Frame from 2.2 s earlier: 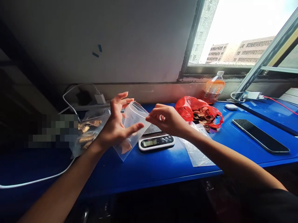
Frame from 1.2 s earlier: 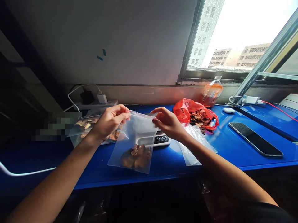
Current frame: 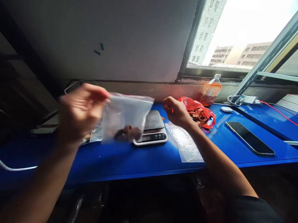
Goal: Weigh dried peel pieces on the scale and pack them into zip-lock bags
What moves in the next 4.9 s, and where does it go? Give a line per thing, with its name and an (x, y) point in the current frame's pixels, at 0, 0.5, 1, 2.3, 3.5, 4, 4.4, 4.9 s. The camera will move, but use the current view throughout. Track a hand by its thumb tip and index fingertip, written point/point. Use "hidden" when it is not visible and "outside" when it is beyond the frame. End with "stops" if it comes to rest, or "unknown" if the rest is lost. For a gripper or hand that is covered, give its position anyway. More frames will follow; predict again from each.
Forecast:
clear zip-lock bag of dried peel: hidden (81, 114) (87, 119) (86, 117) stops
red plastic bag of dried peel: (198, 113) (198, 113) (198, 113) (188, 110) (189, 105) (190, 107) stops
flat dark peel piece: (163, 118) (163, 118) (163, 116) (150, 121) stops
right hand: (167, 108)/(166, 107) (186, 104)/(182, 103) (165, 120)/(160, 116) (188, 110)/(183, 99) (188, 103)/(188, 99) unknown

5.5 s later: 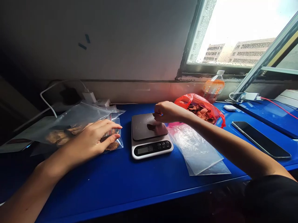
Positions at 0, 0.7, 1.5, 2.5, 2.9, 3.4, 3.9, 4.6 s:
flat dark peel piece: (151, 127) (151, 127) (151, 127) (151, 127) (151, 127) (144, 121) (118, 115) (122, 119)
left hand: (117, 135)/(121, 129) (122, 139)/(125, 134) (121, 139)/(125, 134) (122, 138)/(123, 133) (152, 124)/(155, 122) (144, 121)/(143, 122) (116, 116)/(116, 114) (118, 118)/(122, 117)
right hand: (156, 117)/(158, 119) (196, 117)/(196, 119) (188, 118)/(189, 120) (198, 113)/(199, 113) (192, 116)/(188, 116) (194, 116)/(191, 116) (190, 117)/(189, 118) (194, 116)/(193, 118)

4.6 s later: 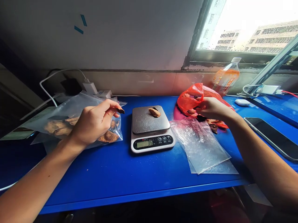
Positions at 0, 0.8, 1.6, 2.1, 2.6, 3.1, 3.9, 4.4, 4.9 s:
flat dark peel piece: (121, 111) (147, 120) stops
reddish-brown peel piece: hidden hidden (201, 114) (144, 114) stops
left hand: (117, 110)/(121, 109) (120, 113)/(127, 103) (110, 119)/(122, 127) (121, 121)/(131, 126) (133, 125)/(135, 126) (132, 122)/(137, 119) (130, 121)/(134, 120) (131, 123)/(136, 121) (133, 125)/(137, 124)
right hand: (199, 110)/(199, 112) (209, 104)/(205, 104) (190, 117)/(187, 119) (176, 111)/(174, 110) unknown

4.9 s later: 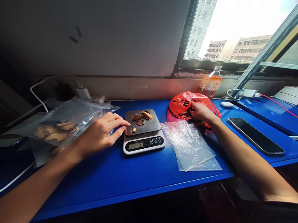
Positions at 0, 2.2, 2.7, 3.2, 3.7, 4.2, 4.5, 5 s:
left hand: (126, 128)/(130, 127) (121, 125)/(126, 123) (122, 128)/(127, 125) (124, 128)/(130, 121) (126, 130)/(131, 123) (127, 128)/(131, 125) stops

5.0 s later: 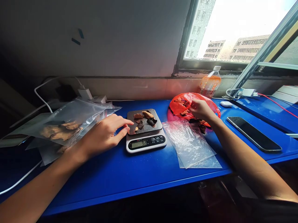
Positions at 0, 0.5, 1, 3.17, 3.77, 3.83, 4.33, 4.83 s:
left hand: (130, 128)/(133, 126) (130, 129)/(134, 127) (131, 128)/(135, 125) (127, 123)/(130, 121) (175, 102)/(172, 102) (174, 102)/(169, 102) (172, 100)/(166, 101) (178, 103)/(178, 96)
right hand: (189, 108)/(189, 110) (185, 113)/(182, 113) (191, 113)/(187, 114) unknown

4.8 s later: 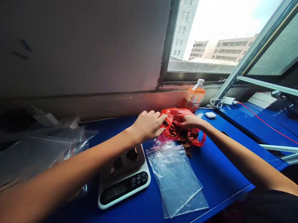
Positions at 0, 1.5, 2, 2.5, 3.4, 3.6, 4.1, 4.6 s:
brown peel piece: hidden hidden (163, 124) (169, 121) (125, 155) stops
left hand: (164, 128)/(164, 118) (156, 123)/(165, 120) (155, 124)/(163, 121) (140, 134)/(147, 126) (85, 168)/(95, 159) (85, 174)/(98, 165) (92, 176)/(103, 170) (93, 185)/(106, 181)

